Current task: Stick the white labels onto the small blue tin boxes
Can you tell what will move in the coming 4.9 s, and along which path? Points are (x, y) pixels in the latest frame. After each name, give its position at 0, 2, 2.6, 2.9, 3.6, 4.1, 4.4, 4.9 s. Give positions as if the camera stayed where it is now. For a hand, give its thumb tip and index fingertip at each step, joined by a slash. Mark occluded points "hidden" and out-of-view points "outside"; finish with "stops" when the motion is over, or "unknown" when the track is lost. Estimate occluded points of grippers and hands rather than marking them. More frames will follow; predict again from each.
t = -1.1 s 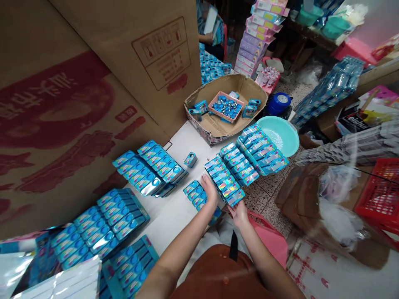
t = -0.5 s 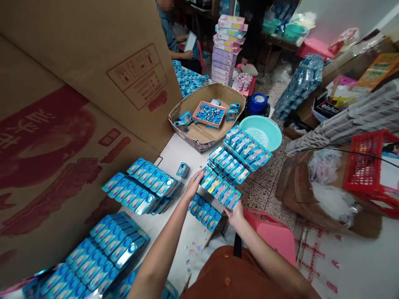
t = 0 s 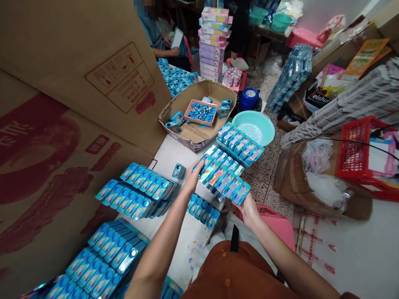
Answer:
row of blue tins with shiny labels: (226, 181) (230, 153) stops
left hand: (204, 162)/(207, 158) (183, 276)/(183, 268) outside outside outside outside outside outside
right hand: (244, 187)/(237, 188) (221, 203)/(224, 198) (212, 221)/(212, 211) (204, 248)/(205, 233) outside outside outside outside

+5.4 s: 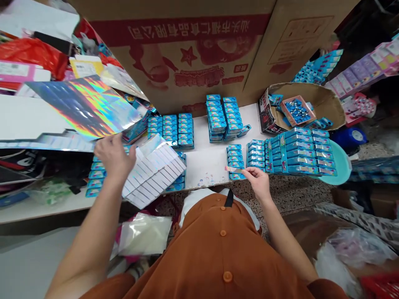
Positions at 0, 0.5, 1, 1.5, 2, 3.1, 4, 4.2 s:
row of small blue tins: (236, 161) (236, 161) (236, 161) (236, 161) (236, 161) (234, 165) (225, 162) (228, 163)
shiny label strip: (236, 170) (236, 178) (243, 178) (249, 178) (245, 182) (259, 202) (250, 182) (247, 180)
left hand: (138, 144)/(125, 134) (233, 176)/(231, 174) (235, 170)/(236, 174) (244, 177)/(241, 177) (242, 182)/(238, 179) (227, 159)/(238, 155) (232, 174)/(215, 162) (227, 170)/(216, 166)
right hand: (243, 171)/(244, 171) (243, 179)/(244, 180) (251, 180)/(251, 181) (259, 179)/(255, 180) (254, 186)/(250, 186) (265, 207)/(263, 208) (255, 186)/(255, 187) (253, 183)/(253, 185)

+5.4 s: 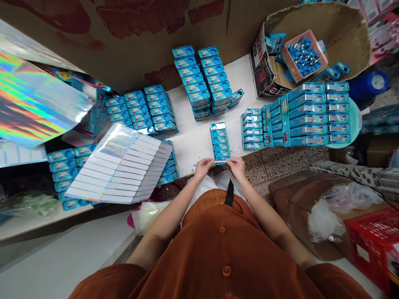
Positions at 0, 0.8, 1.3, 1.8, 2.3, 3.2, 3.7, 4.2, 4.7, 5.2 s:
sheet of white labels: (120, 165) (120, 165) (120, 165) (127, 170) (118, 198) (110, 197) (120, 208) (129, 207) (110, 167) (108, 157)
shiny label strip: hidden hidden hidden hidden hidden hidden hidden hidden (169, 185) (211, 168)
left hand: (216, 161)/(214, 161) (217, 160)/(215, 161) (217, 162)/(215, 163) (100, 161)/(82, 155) (93, 191)/(108, 191) (69, 183)/(101, 178) (69, 203)/(104, 193) (78, 205)/(111, 195) (38, 149)/(27, 140) (208, 166)/(206, 158)
right hand: (228, 159)/(228, 160) (228, 159)/(229, 160) (227, 159)/(233, 160) (196, 155)/(200, 151) (113, 184)/(90, 174) (118, 192)/(103, 188) (113, 192)/(92, 182) (114, 199)/(102, 196) (189, 182)/(191, 180) (222, 169)/(223, 167)

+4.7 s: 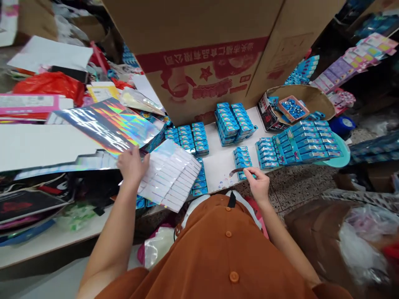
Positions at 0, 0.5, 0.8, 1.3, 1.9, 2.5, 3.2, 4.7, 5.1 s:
sheet of white labels: (167, 174) (166, 167) (166, 167) (166, 167) (166, 167) (166, 167) (166, 167) (195, 190) (199, 198)
shiny label strip: (238, 170) (249, 174) (250, 172) (245, 170) stops
left hand: (150, 152)/(143, 147) (244, 172)/(240, 169) (249, 172)/(245, 174) (243, 169)/(241, 170) (241, 169)/(240, 169) (242, 169)/(240, 170) (246, 171)/(244, 173) (206, 170)/(203, 175) (208, 172)/(207, 179)
right hand: (246, 171)/(245, 172) (258, 172)/(256, 172) (257, 169)/(256, 170) (251, 170)/(251, 170) (250, 169)/(249, 170) (249, 170)/(250, 170) (250, 168)/(255, 169) (209, 171)/(202, 163) (216, 176)/(209, 171)

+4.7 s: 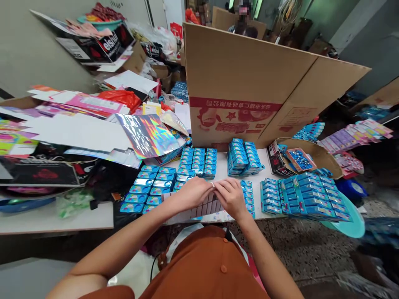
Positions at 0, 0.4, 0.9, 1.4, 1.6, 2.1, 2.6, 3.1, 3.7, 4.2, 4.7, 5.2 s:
sheet of white labels: (195, 208) (196, 218) (194, 221) (194, 221) (194, 219) (167, 188) (162, 179) stops
shiny label strip: hidden hidden hidden hidden (223, 190) (242, 198) (249, 202) (247, 198) stops
left hand: (213, 189)/(209, 194) (215, 191)/(211, 198) (214, 192)/(208, 201) (213, 192)/(209, 201) (209, 187)/(207, 194) (184, 162)/(180, 152) (246, 199)/(243, 200) (244, 196)/(243, 196) (242, 196)/(240, 196) (242, 196)/(240, 196) (244, 196)/(241, 197) (242, 200)/(241, 202)
right hand: (216, 191)/(212, 182) (220, 199)/(216, 190) (220, 198)/(216, 188) (219, 198)/(216, 193) (221, 198)/(216, 195) (250, 200)/(249, 202) (256, 203)/(255, 206) (253, 199)/(252, 201) (251, 199)/(250, 201) (251, 199)/(250, 201) (250, 199)/(250, 200) (251, 199)/(255, 202)

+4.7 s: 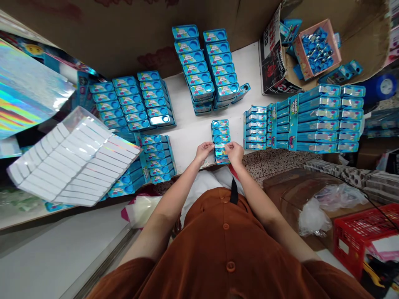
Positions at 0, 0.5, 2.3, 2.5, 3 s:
sheet of white labels: (75, 159) (75, 159) (159, 175) (162, 189) (130, 231)
right hand: (226, 146)/(226, 146) (226, 145)/(232, 146) (128, 209)/(122, 193) (129, 231)/(137, 214) (130, 273)/(148, 240)

